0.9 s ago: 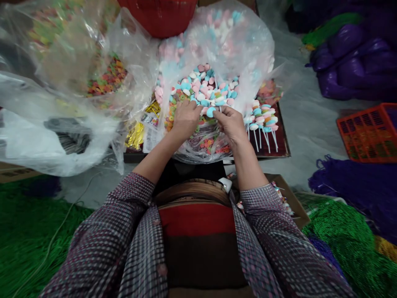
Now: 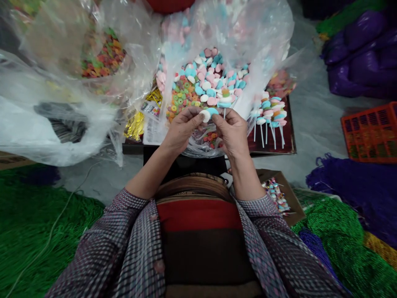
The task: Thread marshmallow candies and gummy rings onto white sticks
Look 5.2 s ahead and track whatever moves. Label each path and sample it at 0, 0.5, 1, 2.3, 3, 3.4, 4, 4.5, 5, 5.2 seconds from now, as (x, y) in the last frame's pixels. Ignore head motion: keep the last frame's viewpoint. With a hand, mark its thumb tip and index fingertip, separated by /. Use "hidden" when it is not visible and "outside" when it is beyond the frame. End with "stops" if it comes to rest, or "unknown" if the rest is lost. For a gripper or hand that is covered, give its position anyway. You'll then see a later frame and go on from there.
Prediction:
white stick with blue and white candies: (225, 103) (230, 107) (219, 110) (212, 137) (212, 136) (222, 126) (200, 105) (209, 106) stops
orange gummy ring: (225, 94) (232, 98) (220, 101) (209, 131) hidden hidden hidden hidden hidden hidden
blue and white marshmallow: (212, 113) (211, 116) (207, 119) (200, 114) (206, 120) (219, 116) (194, 96) (206, 94) stops
left hand: (204, 112)/(204, 114) (203, 115)/(201, 114) (201, 119)/(205, 113) (200, 119)/(198, 111) (205, 126)/(209, 120) (198, 123)/(202, 115) (187, 117)/(184, 114) (199, 114)/(199, 115) (198, 114)/(196, 115) (193, 111)/(192, 113)
right hand: (211, 108)/(211, 111) (210, 117)/(212, 114) (206, 117)/(208, 119) (211, 142)/(204, 149) (211, 140)/(208, 150) (217, 131)/(217, 143) (193, 111)/(198, 117) (202, 112)/(202, 122) (200, 114)/(199, 118) (203, 114)/(199, 121)

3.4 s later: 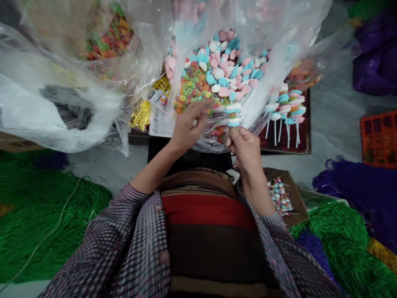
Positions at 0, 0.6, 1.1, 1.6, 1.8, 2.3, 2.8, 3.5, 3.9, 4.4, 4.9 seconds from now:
white stick with blue and white candies: (234, 120) (210, 96) (221, 96) (226, 97) (224, 96) (218, 128) (216, 128) (246, 113) (239, 74) (246, 78) (244, 93)
blue and white marshmallow: (232, 108) (204, 86) (219, 83) (222, 83) (220, 82) (209, 118) (210, 119) (228, 107) (230, 69) (236, 70) (238, 81)
green gummy ring: hidden hidden (210, 110) (209, 110) (205, 108) (202, 102) (207, 111) (226, 101) (231, 82) (236, 61) (239, 71)
white and pink marshmallow: hidden hidden hidden hidden hidden hidden hidden hidden (219, 89) (222, 95) (220, 108)
left hand: (208, 115)/(213, 106) (195, 108)/(193, 105) (210, 105)/(208, 107) (208, 105)/(206, 107) (203, 102)/(202, 104) (202, 94)/(200, 99) (203, 109)/(209, 108) (210, 93)/(221, 102) (215, 94)/(215, 92) (222, 99)/(218, 92) (218, 95)/(213, 102)
right hand: (229, 125)/(227, 138) (202, 103)/(207, 109) (213, 103)/(211, 114) (211, 105)/(209, 110) (214, 106)/(209, 114) (214, 135)/(206, 142) (212, 137)/(209, 147) (227, 121)/(227, 139) (223, 90)/(228, 95) (226, 90)/(227, 98) (220, 105)/(220, 105)

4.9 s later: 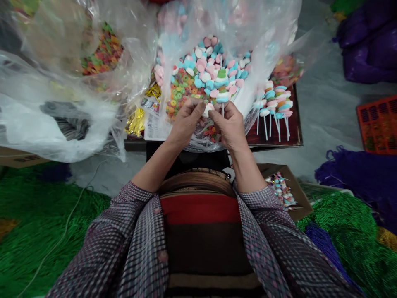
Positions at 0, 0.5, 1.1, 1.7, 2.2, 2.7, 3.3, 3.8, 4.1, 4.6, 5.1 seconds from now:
white stick with blue and white candies: (222, 94) (217, 102) (211, 131) (213, 130) (212, 127) (214, 117) (294, 105) stops
blue and white marshmallow: (221, 83) (215, 91) (207, 124) (209, 123) (207, 121) (206, 113) hidden hidden hidden hidden hidden
green gummy ring: (221, 74) (215, 83) (204, 119) (205, 118) (205, 116) hidden hidden hidden hidden hidden hidden
white and pink marshmallow: (208, 109) (202, 114) (198, 108) (199, 108) (201, 110) (200, 104) hidden hidden hidden hidden hidden
left hand: (204, 98)/(201, 104) (205, 109)/(201, 112) (196, 103)/(196, 105) (201, 108)/(197, 105) (202, 110)/(199, 109) (202, 107)/(201, 103) (198, 110)/(198, 98) (195, 113)/(196, 110) (197, 117)/(201, 116) stops
right hand: (207, 106)/(209, 106) (213, 108)/(209, 118) (212, 141)/(206, 149) (213, 139)/(206, 147) (211, 135)/(201, 143) (211, 131)/(213, 140) (297, 114)/(293, 113) unknown

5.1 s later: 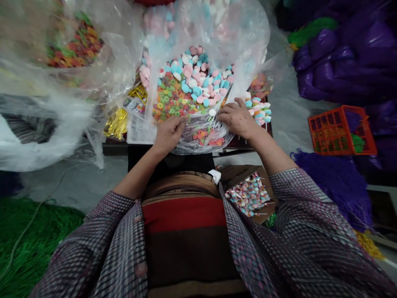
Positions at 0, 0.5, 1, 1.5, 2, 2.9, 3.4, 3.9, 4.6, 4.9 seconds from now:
white stick: hidden hidden hidden hidden (206, 114) (212, 145) (235, 137) (215, 97) (222, 108) (216, 114)
white marshmallow: (212, 113) (212, 113) (212, 113) (212, 113) (212, 113) (212, 113) (213, 105) (205, 109) (193, 113) hidden
pink marshmallow: hidden hidden hidden hidden hidden hidden hidden hidden (202, 111) (196, 117)
left hand: (184, 122)/(188, 121) (183, 123)/(187, 123) (180, 124)/(187, 123) (181, 122)/(185, 122) (193, 108)/(196, 103) (204, 118)/(199, 124) (208, 111)/(209, 111) (202, 113)/(202, 112) (191, 112)/(191, 111) (193, 111)/(196, 117)
right hand: (223, 117)/(217, 121) (223, 120)/(216, 122) (219, 120)/(214, 123) (218, 116)/(213, 120) (203, 114)/(196, 115) (205, 127)/(199, 135) (236, 109)/(228, 116) (214, 98)/(209, 102) (204, 107)/(206, 108) (195, 114)/(200, 117)

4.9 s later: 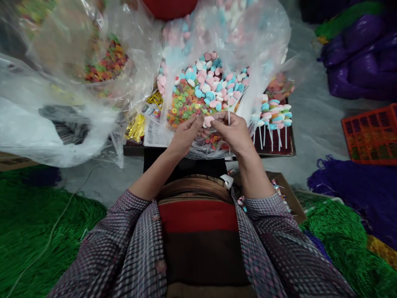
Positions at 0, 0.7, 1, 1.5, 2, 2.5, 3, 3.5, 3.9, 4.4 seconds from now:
white stick: (229, 118) (217, 135) (210, 139) (210, 138) (207, 139) (215, 134) (219, 131) (208, 136) (212, 137) (228, 133)
pink marshmallow: (208, 121) (199, 119) (202, 119) (202, 121) (198, 122) (215, 134) (219, 131) (208, 136) (212, 137) (228, 133)
green gummy ring: hidden hidden hidden hidden hidden hidden hidden (195, 113) (206, 124) (226, 127)
left hand: (206, 115)/(209, 121) (200, 115)/(199, 113) (203, 118)/(203, 115) (203, 122)/(204, 116) (200, 125)/(201, 119) (203, 130)/(209, 125) (194, 119)/(192, 120) (196, 113)/(194, 114) (204, 125)/(207, 121) (208, 124)/(209, 127)
right hand: (208, 118)/(213, 121) (212, 134)/(202, 138) (205, 137)/(204, 148) (204, 137)/(202, 149) (203, 143)/(201, 150) (211, 136)/(211, 149) (216, 134)/(211, 144) (207, 141)/(200, 147) (210, 138)/(204, 147) (225, 135)/(219, 142)

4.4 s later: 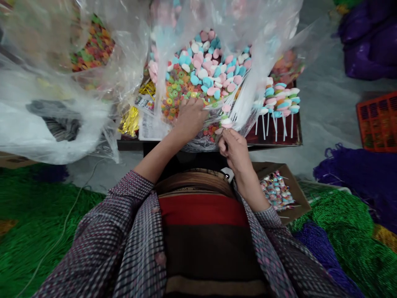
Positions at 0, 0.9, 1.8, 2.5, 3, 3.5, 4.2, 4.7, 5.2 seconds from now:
white stick: (226, 123) (213, 130) (233, 89) (220, 100) (223, 104) (216, 108) (209, 129) (210, 130) (211, 133)
pink marshmallow: (226, 123) (213, 130) (235, 82) (220, 96) (223, 100) (216, 104) (211, 132) stops
green gummy ring: (225, 117) (210, 125) hidden (218, 87) (221, 91) (214, 97) (207, 125) stops
blue and pink marshmallow: hidden hidden hidden (209, 108) (210, 112) (205, 113) (197, 104) (197, 103) (201, 113)
left hand: (206, 114)/(207, 118) (204, 113)/(207, 110) (207, 89)/(209, 94) (200, 111)/(207, 109) (206, 109)/(208, 104) (208, 115)/(210, 105) (200, 104)/(200, 103) (199, 104)/(199, 102) (201, 116)/(201, 110)
right hand: (223, 125)/(217, 134) (210, 132)/(204, 143) (223, 90)/(226, 97) (210, 103)/(209, 107) (211, 109)/(211, 107) (208, 114)/(208, 117) (208, 138)/(204, 147) stops

